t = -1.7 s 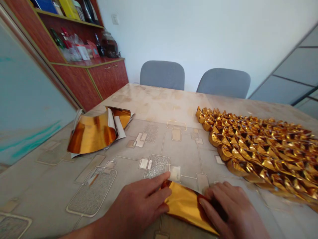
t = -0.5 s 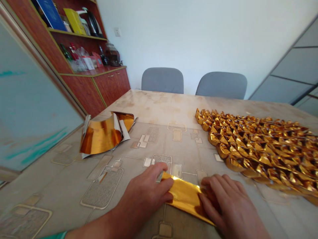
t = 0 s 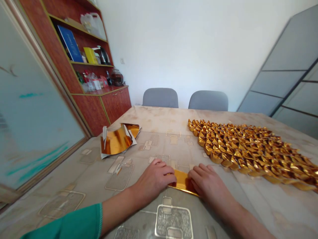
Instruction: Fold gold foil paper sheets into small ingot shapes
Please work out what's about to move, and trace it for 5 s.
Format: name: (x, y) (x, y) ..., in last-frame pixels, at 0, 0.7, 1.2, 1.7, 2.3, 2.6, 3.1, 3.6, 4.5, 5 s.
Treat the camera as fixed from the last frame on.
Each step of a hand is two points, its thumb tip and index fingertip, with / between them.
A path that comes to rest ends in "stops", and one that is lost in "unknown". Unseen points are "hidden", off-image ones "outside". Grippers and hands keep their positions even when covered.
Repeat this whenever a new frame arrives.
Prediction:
gold foil paper sheet: (183, 181) (186, 183) (185, 182) (183, 182) (181, 191) (178, 195) (181, 188) (179, 191) (180, 191) (182, 191)
left hand: (176, 183)/(175, 183) (177, 183)/(176, 183) (171, 198)/(175, 193) (164, 179)/(161, 181) (173, 210)/(169, 212) (167, 215)/(169, 214) (167, 195)/(170, 192) (168, 195)/(166, 194) (167, 194)/(165, 193) (171, 197)/(173, 195)
right hand: (190, 177)/(190, 184) (201, 206)/(200, 209) (201, 204)/(200, 211) (195, 199)/(200, 209) (181, 204)/(181, 210) (184, 210)/(181, 215) (179, 198)/(179, 206) (179, 198)/(182, 209) (182, 201)/(186, 210) (185, 203)/(187, 210)

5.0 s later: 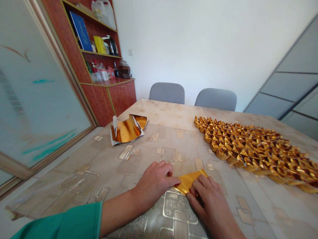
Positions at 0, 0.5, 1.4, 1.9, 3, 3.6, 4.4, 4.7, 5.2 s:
gold foil paper sheet: (188, 181) (186, 180) (188, 185) (186, 182) (182, 181) (182, 182) (177, 181) stops
left hand: (177, 185)/(179, 184) (177, 187)/(179, 183) (183, 195)/(183, 189) (177, 183)/(180, 180) (176, 175)/(180, 176) (190, 222)/(180, 200) (170, 199)/(168, 203) (167, 197)/(166, 201) (167, 192)/(166, 199)
right hand: (189, 192)/(191, 198) (186, 192)/(182, 182) (200, 190)/(192, 185) (200, 205)/(194, 198) (193, 199)/(186, 201) (185, 191)/(183, 194) (181, 188)/(184, 193) (180, 187)/(185, 192) (179, 186)/(182, 191)

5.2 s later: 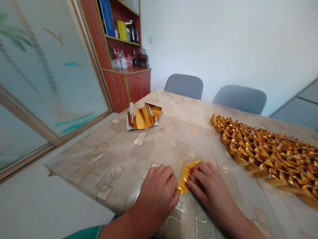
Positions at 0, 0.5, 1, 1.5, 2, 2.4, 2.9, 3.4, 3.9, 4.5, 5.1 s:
gold foil paper sheet: (186, 177) (188, 174) (188, 175) (190, 178) (191, 176) (189, 177) (198, 177) (193, 184) (189, 179) stops
left hand: (177, 184)/(175, 190) (186, 201)/(181, 198) (182, 203)/(187, 195) (190, 189)/(193, 178) (185, 190)/(191, 176) (186, 188)/(194, 172) (190, 177)/(188, 183) (185, 193)/(188, 191) (181, 194)/(188, 190) (182, 194)/(189, 188) (184, 197)/(191, 186)
right hand: (189, 181)/(192, 187) (189, 182)/(192, 183) (193, 182)/(193, 183) (192, 183)/(189, 171) (194, 183)/(193, 166) (197, 166)/(191, 166) (206, 177)/(208, 184) (201, 192)/(198, 195) (195, 182)/(194, 185) (193, 174)/(195, 179) (194, 175)/(195, 176)

